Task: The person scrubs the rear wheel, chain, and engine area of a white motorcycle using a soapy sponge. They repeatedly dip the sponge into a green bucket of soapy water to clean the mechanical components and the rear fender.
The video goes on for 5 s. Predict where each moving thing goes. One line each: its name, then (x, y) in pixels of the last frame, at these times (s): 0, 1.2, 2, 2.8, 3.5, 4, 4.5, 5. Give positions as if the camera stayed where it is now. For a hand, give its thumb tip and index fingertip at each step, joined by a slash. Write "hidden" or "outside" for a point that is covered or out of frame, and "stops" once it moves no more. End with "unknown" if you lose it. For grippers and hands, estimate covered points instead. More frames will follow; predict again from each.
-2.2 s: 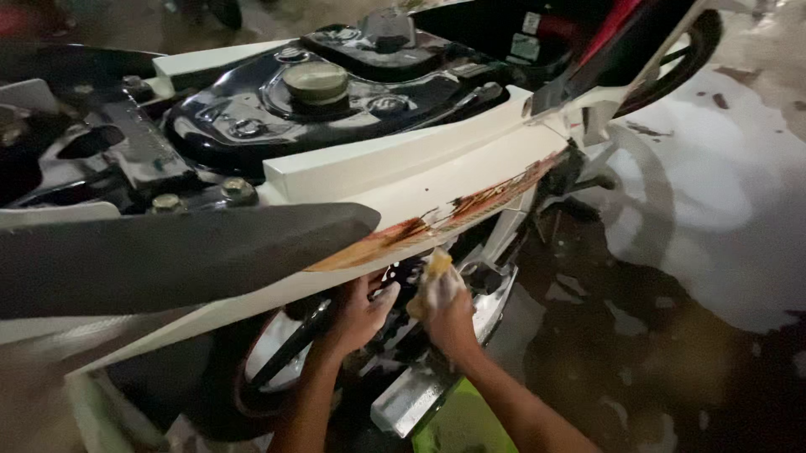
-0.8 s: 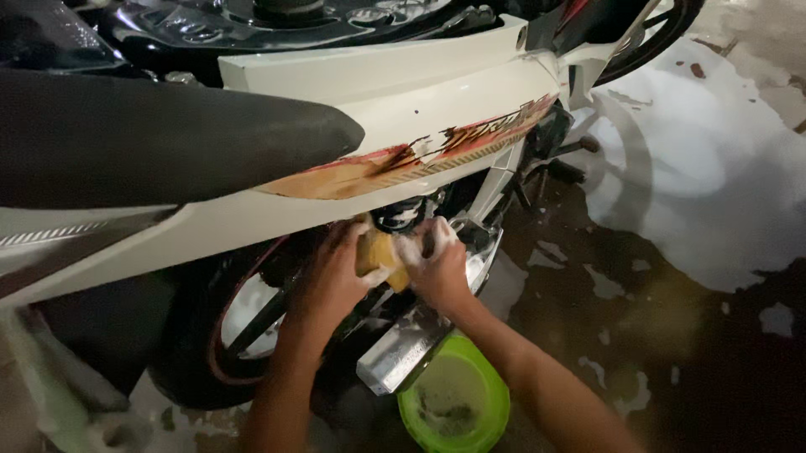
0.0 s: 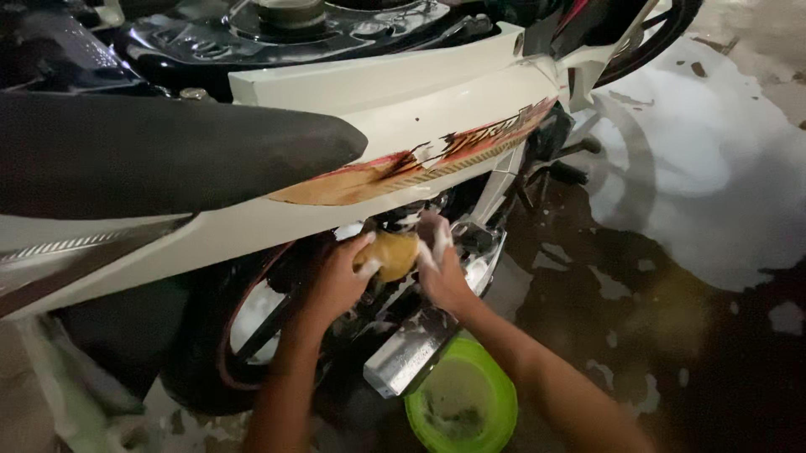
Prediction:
yellow sponge: (389, 255) hidden (414, 239) (409, 240) (391, 265) (362, 249) (400, 278) (354, 257)
left hand: (376, 260)/(370, 234) (372, 249)/(350, 209) (383, 277)/(370, 233) (388, 283)/(359, 217) (394, 316)/(378, 239) (353, 254)/(330, 213) (401, 272)/(393, 249) (347, 246)/(333, 215)
right hand: (416, 240)/(420, 215) (428, 219)/(427, 215) (401, 261)/(416, 241) (391, 242)/(392, 230) (397, 277)/(397, 266) (427, 255)/(420, 219) (419, 272)/(409, 248) (412, 278)/(410, 239)

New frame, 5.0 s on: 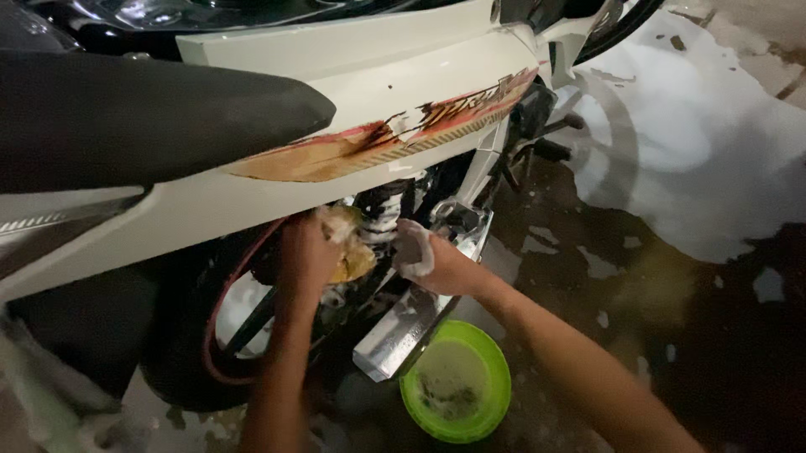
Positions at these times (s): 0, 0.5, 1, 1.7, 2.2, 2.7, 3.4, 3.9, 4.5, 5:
yellow sponge: (346, 248) (353, 245) (410, 236) (416, 232) (510, 285) (444, 336) (459, 379) stops
gray soapy cloth: (450, 399) (450, 399) (450, 399) (450, 399) hidden hidden (449, 368) (453, 347) (450, 340) (445, 349)
left hand: (338, 237)/(322, 206) (345, 235)/(330, 205) (396, 273)/(405, 235) (395, 266)/(372, 229) (537, 328)/(525, 302) (438, 388)/(427, 370) (438, 376)/(427, 361) (439, 364)/(421, 343) (425, 357)/(433, 340) (437, 345)/(427, 344)
right hand: (405, 267)/(402, 227) (412, 260)/(419, 252) (407, 285)/(395, 257) (408, 260)/(430, 250) (521, 330)/(488, 303) (455, 372)/(458, 352) (453, 366)/(450, 350) (465, 323)/(460, 323) (461, 332)/(456, 327) (454, 356)/(450, 347)

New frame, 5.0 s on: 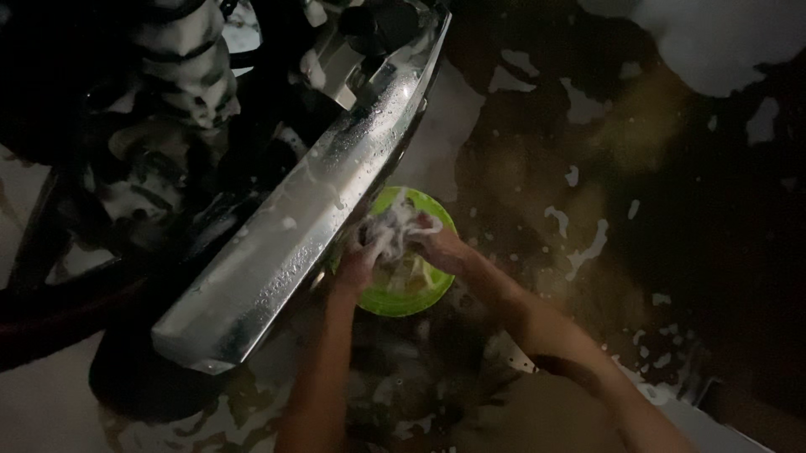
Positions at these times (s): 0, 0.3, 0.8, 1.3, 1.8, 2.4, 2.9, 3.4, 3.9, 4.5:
gray soapy cloth: (395, 229) (397, 229) (390, 236) (389, 228) (412, 232) (415, 129) (252, 89) (169, 55) outside (211, 9)
left hand: (382, 232)/(374, 223) (369, 231)/(363, 233) (365, 229)/(362, 228) (386, 246)/(368, 222) (403, 235)/(390, 211) (408, 213)/(345, 119) (158, 85)/outside (243, 129)/(158, 16) (238, 124)/(156, 11) (255, 139)/(133, 3)
right hand: (404, 242)/(400, 230) (410, 224)/(404, 210) (391, 243)/(392, 225) (398, 253)/(386, 233) (426, 213)/(418, 208) (433, 136)/outside (267, 61)/(241, 15) (230, 126)/(239, 105) (102, 51)/(173, 23) (263, 110)/(212, 23)

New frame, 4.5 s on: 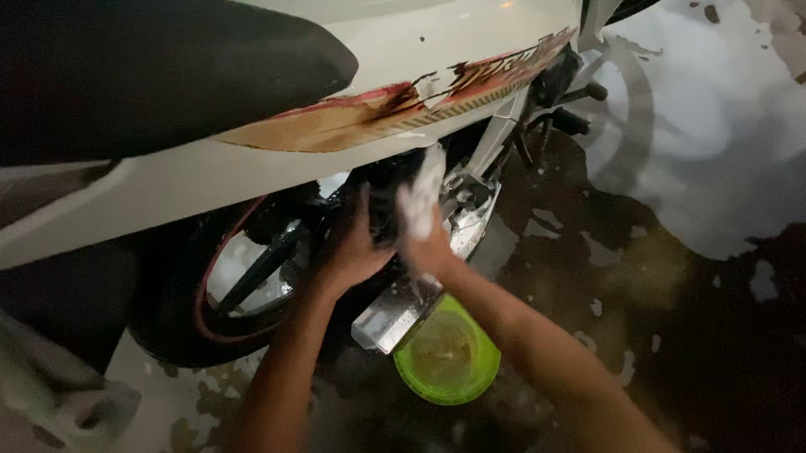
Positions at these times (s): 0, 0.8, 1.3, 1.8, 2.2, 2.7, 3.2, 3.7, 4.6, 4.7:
gray soapy cloth: (423, 189) (410, 197) (424, 189) (399, 202) (390, 202) (394, 178) (394, 184) (389, 192) (393, 180) (398, 183)
left hand: (400, 237)/(365, 179) (376, 216)/(328, 162) (355, 198)/(332, 165) (369, 207)/(351, 182) (365, 177)/(339, 173) (404, 182)/(394, 161) (385, 182)/(382, 161) (373, 194)/(367, 166) (382, 201)/(384, 193) (380, 199)/(386, 193)
right hand: (402, 225)/(400, 189) (371, 188)/(388, 190) (394, 187)/(407, 185) (396, 226)/(385, 210) (416, 201)/(417, 177) (424, 197)/(427, 168) (419, 202)/(419, 153) (421, 193)/(411, 154) (449, 154)/(421, 156) (442, 156)/(417, 163)

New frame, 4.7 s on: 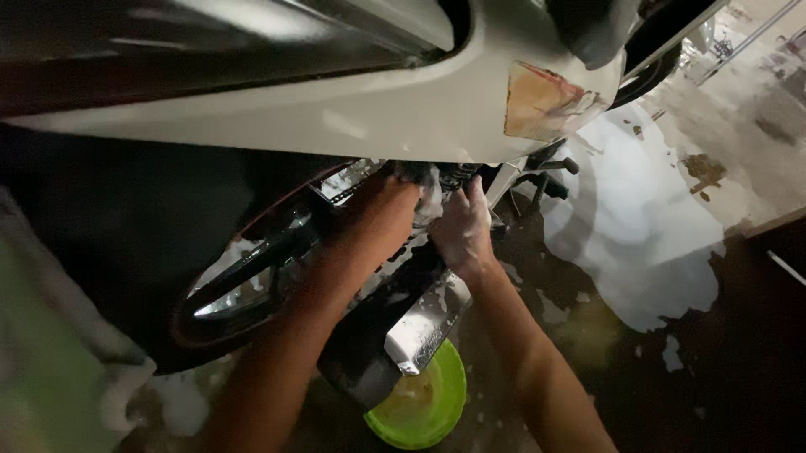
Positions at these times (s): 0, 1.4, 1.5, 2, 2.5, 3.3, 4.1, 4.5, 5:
gray soapy cloth: (427, 193) (436, 175) (433, 180) (428, 182) (427, 178) (462, 185) (452, 187) (476, 181) (462, 174)
left hand: (406, 204)/(410, 200) (426, 206)/(427, 193) (427, 204)/(425, 191) (407, 193)/(407, 168) (415, 197)/(406, 177) (428, 206)/(412, 146) (426, 222)/(422, 165) (427, 228)/(411, 157) (427, 226)/(400, 150)
right hand: (468, 177)/(439, 179) (501, 158)/(432, 158) (494, 169)/(435, 162) (452, 176)/(438, 171) (434, 214)/(437, 194) (475, 178)/(467, 162) (433, 188)/(451, 177) (479, 167)/(474, 161) (467, 164)/(453, 168)

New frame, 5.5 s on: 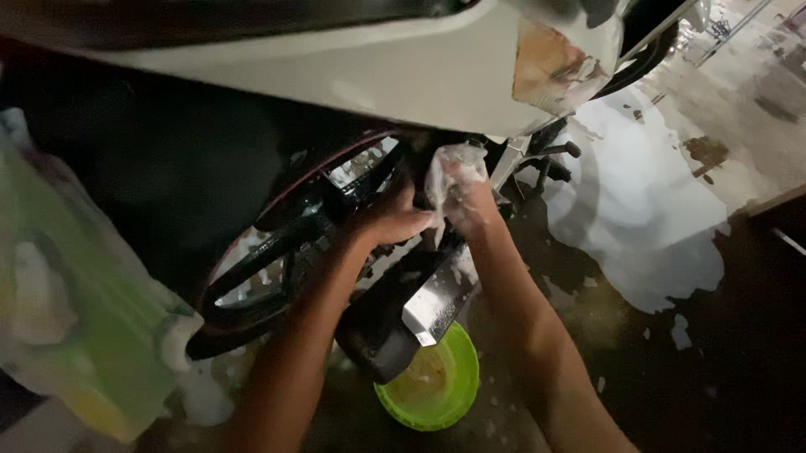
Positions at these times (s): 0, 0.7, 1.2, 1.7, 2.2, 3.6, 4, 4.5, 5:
gray soapy cloth: (452, 176) (439, 164) (462, 187) (448, 204) (449, 198) (350, 243) (362, 243) (365, 235) (324, 266)
left hand: (444, 221)/(419, 164) (427, 211)/(420, 173) (427, 214)/(399, 164) (419, 220)/(394, 167) (418, 222)/(397, 167) (346, 236)/(332, 219) (367, 237)/(356, 202) (361, 244)/(376, 218) (328, 274)/(301, 271)
right hand: (450, 160)/(453, 153) (425, 157)/(441, 148) (450, 165)/(433, 159) (444, 189)/(434, 185) (437, 185)/(428, 179) (361, 254)/(368, 220) (368, 271)/(386, 239) (381, 273)/(399, 210) (372, 273)/(381, 216)

